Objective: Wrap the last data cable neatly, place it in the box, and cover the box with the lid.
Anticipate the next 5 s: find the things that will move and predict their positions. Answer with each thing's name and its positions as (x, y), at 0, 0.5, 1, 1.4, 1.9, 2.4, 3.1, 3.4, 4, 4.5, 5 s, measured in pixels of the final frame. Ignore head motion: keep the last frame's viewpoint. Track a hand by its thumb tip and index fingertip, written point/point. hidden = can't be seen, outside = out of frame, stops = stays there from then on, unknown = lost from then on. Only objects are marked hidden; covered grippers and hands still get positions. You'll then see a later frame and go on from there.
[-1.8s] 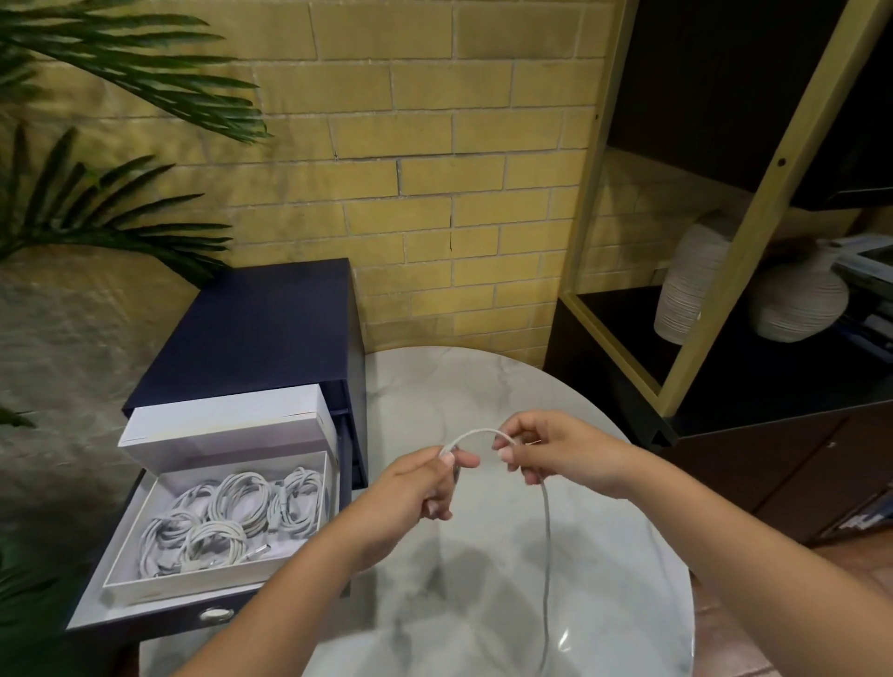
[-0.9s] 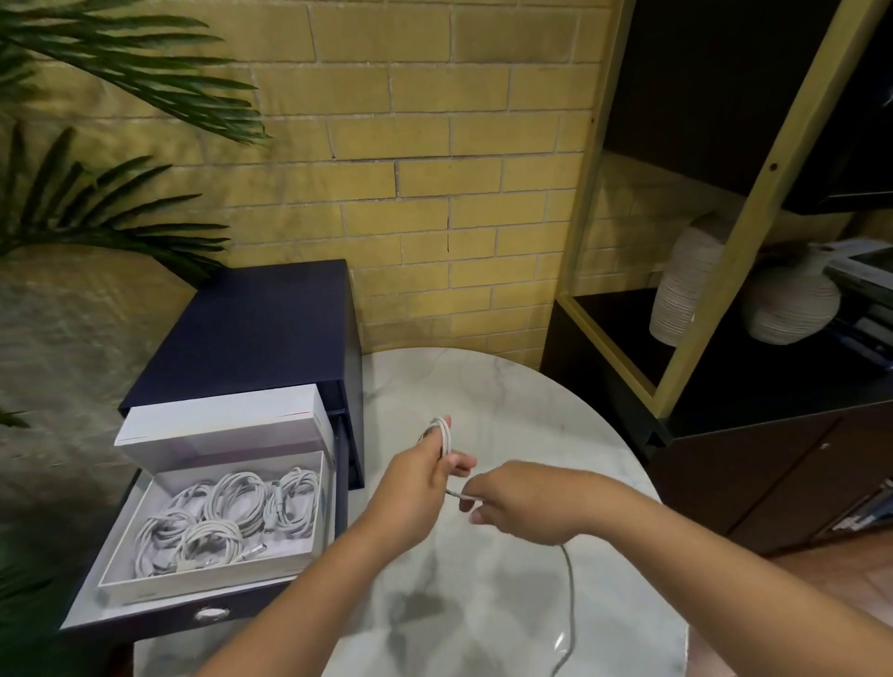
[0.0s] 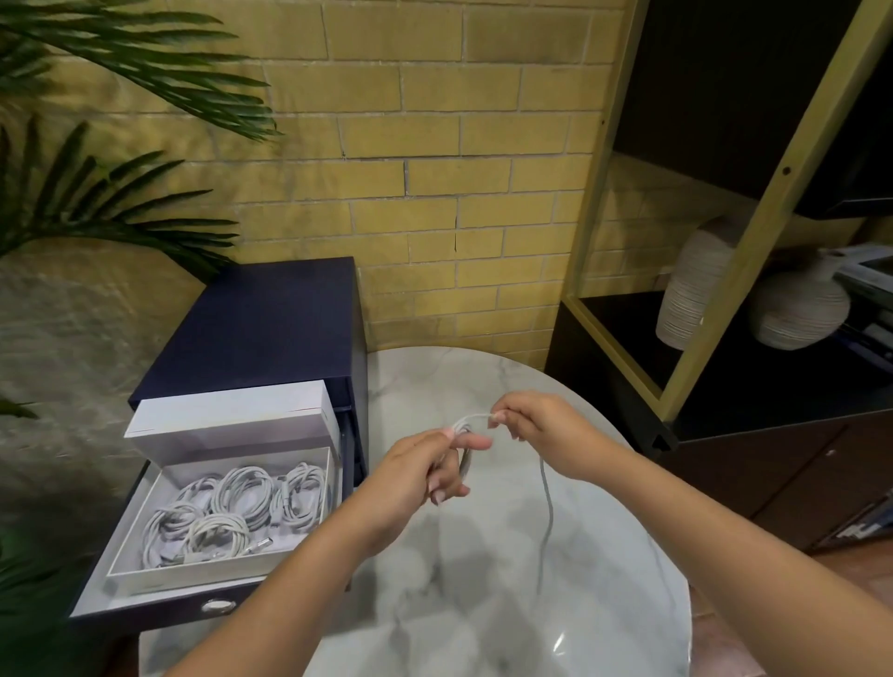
white data cable: (466, 430) (451, 441) (469, 480) (475, 480) (467, 478) (471, 491) (465, 476) (456, 465) (448, 460) (450, 465) (450, 469)
left hand: (447, 429)/(490, 461) (457, 431)/(459, 398) (469, 479)/(475, 504) (468, 458)/(476, 498) (453, 444)/(455, 477) (467, 443)/(465, 461) (456, 440)/(464, 439) (446, 431)/(454, 431) (440, 433)/(443, 431) (443, 426)/(450, 428) (441, 429)/(445, 434)
right hand: (496, 412)/(489, 428) (468, 507)/(460, 511) (484, 466)/(487, 473) (480, 444)/(473, 450) (472, 469)/(465, 453) (475, 477)/(471, 449) (464, 461)/(467, 431) (472, 481)/(470, 452) (452, 469)/(461, 477) (461, 455)/(453, 473) (462, 448)/(449, 463)

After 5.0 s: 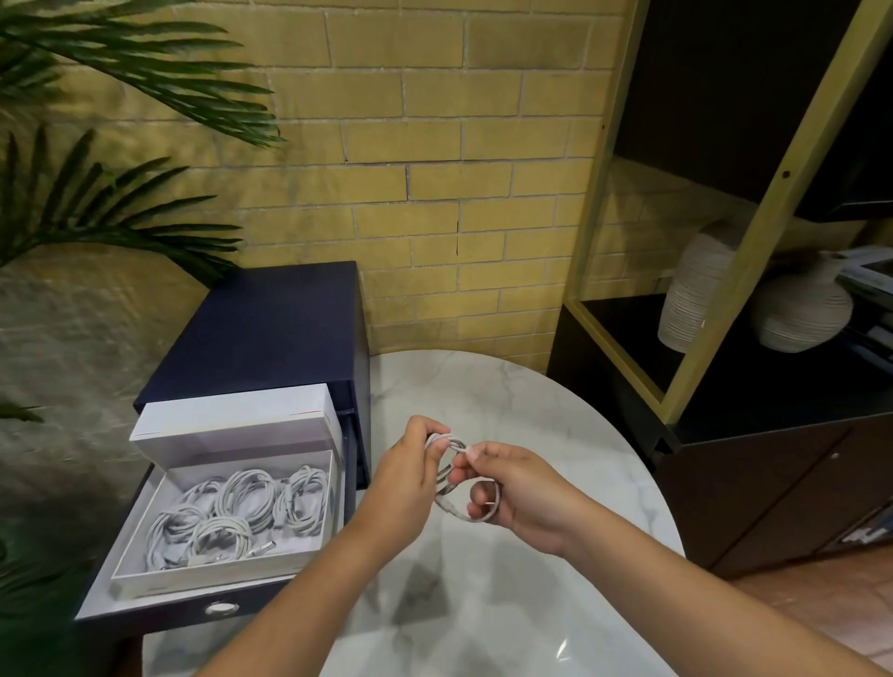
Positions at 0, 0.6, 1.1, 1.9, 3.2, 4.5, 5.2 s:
left hand: (443, 432)/(447, 437) (446, 437)/(454, 465) (479, 466)/(435, 478) (461, 425)/(464, 463) (455, 455)/(429, 470) (439, 438)/(432, 465) (449, 439)/(458, 462)
right hand: (464, 451)/(451, 466) (460, 469)/(462, 488) (478, 442)/(473, 458) (458, 462)/(453, 455) (463, 466)/(469, 476) (456, 462)/(470, 454) (472, 444)/(474, 440)

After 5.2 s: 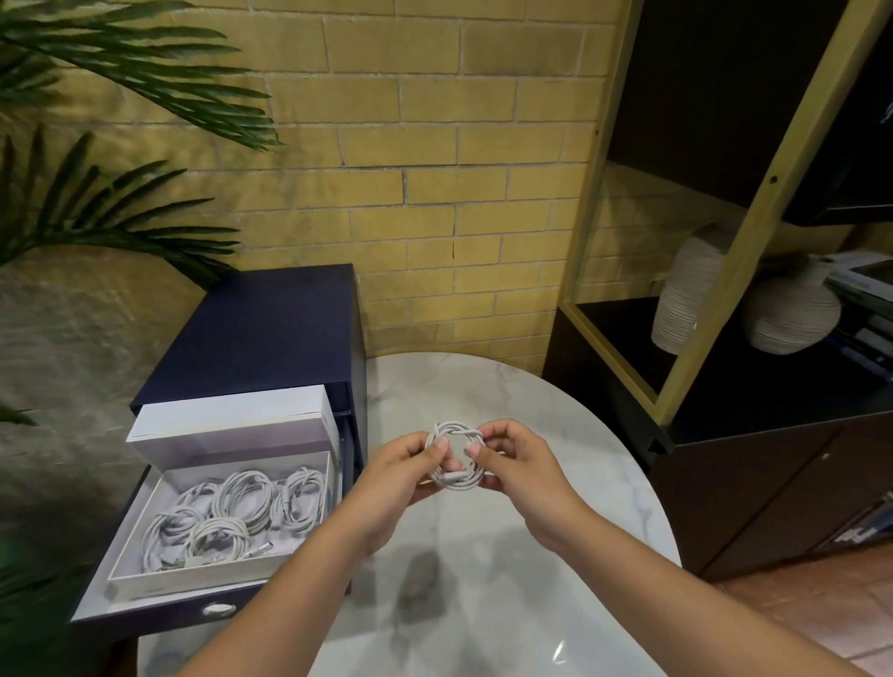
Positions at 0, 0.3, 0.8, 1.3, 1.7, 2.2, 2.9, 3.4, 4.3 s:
white data cable: (455, 455) (451, 458) (447, 465) (441, 461) (470, 456) (452, 458) (242, 502) (269, 506) (277, 509)
left hand: (446, 439)/(455, 461) (441, 427)/(446, 463) (434, 422)/(437, 463) (421, 419)/(426, 467) (470, 431)/(462, 447) (441, 426)/(428, 451) (251, 479)/(222, 515) (271, 500)/(255, 502) (270, 497)/(257, 503)
right hand: (468, 444)/(471, 440) (464, 446)/(465, 444) (449, 484)/(443, 449) (448, 471)/(460, 456) (484, 460)/(493, 449) (453, 482)/(459, 441) (254, 519)/(271, 474) (281, 525)/(295, 506) (317, 494)/(310, 477)

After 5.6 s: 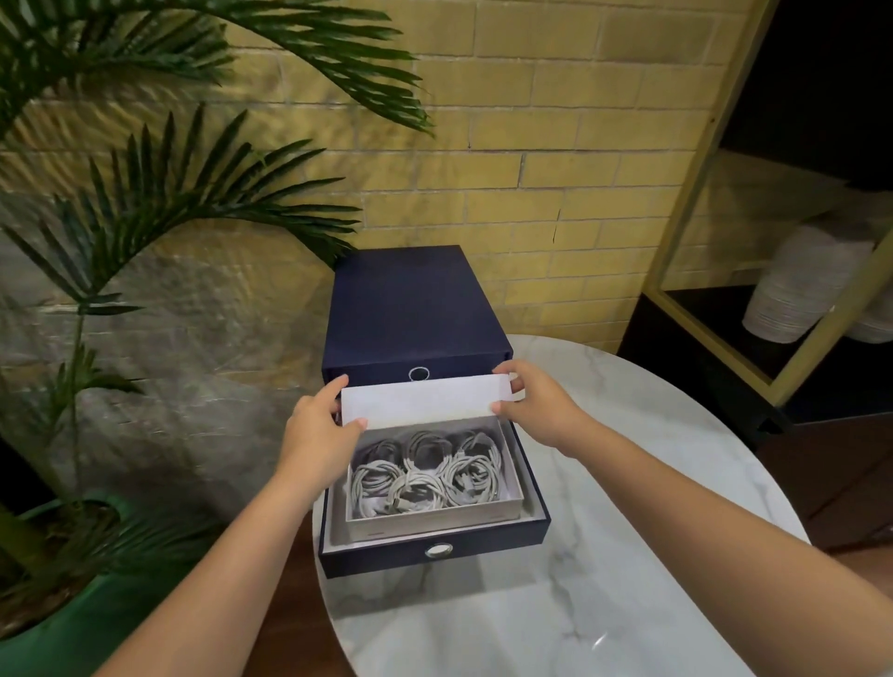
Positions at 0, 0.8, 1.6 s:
white box lid: (427, 405) (435, 435) (434, 461)
left hand: (361, 417)/(343, 372) (363, 433)/(349, 404) (373, 472)/(352, 431)
right hand: (494, 402)/(494, 371) (507, 477)/(515, 444) (505, 492)/(500, 427)

